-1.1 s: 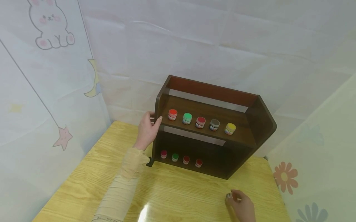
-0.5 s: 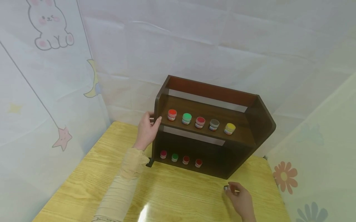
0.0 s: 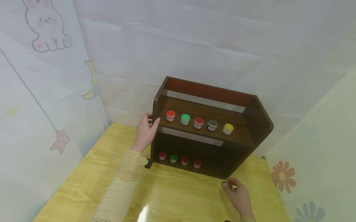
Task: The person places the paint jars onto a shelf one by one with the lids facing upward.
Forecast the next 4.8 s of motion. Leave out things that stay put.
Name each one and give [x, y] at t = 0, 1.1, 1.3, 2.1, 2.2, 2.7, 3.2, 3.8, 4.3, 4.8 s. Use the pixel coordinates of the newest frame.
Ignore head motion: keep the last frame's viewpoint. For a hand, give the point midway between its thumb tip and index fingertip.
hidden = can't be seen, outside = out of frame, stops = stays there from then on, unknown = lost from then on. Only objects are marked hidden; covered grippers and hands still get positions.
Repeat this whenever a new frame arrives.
small paint jar with dark lid: [225, 184] [222, 168] [221, 164] [217, 159] [216, 158] [214, 159] [212, 160] [211, 165] stops
right hand: [229, 183] [227, 167] [226, 164] [221, 158] [220, 157] [219, 158] [216, 159] [215, 164] [214, 166] [213, 167]

